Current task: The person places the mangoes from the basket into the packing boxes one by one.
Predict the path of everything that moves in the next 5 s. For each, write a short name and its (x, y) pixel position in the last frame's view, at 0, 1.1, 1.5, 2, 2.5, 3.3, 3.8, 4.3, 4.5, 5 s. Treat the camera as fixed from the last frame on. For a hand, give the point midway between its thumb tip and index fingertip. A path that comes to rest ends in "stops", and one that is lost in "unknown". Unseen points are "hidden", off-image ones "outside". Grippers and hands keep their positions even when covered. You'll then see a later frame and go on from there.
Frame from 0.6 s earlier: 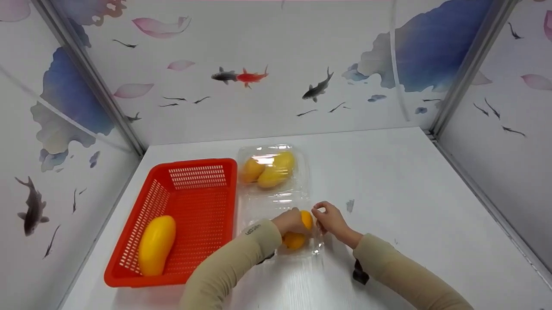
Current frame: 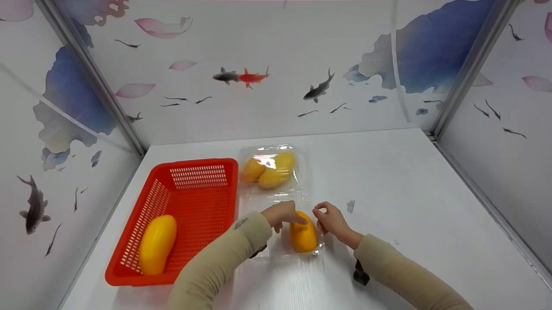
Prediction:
large yellow mango: (158, 244) (158, 244) (167, 241) (171, 240) (177, 229) (234, 203) (267, 217) (271, 231) stops
left hand: (304, 218) (184, 203) (181, 222) (183, 228) (187, 215) (247, 188) (280, 204) (283, 219) stops

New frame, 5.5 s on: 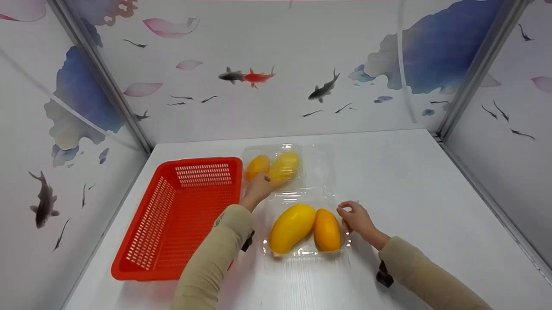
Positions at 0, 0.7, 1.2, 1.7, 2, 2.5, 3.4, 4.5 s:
left hand: (279, 187) (270, 167) (267, 162) (276, 192) (281, 205) (272, 231) (278, 247) unknown
right hand: (341, 209) (346, 209) (355, 209) (362, 215) (357, 226) (355, 238) (352, 238) unknown

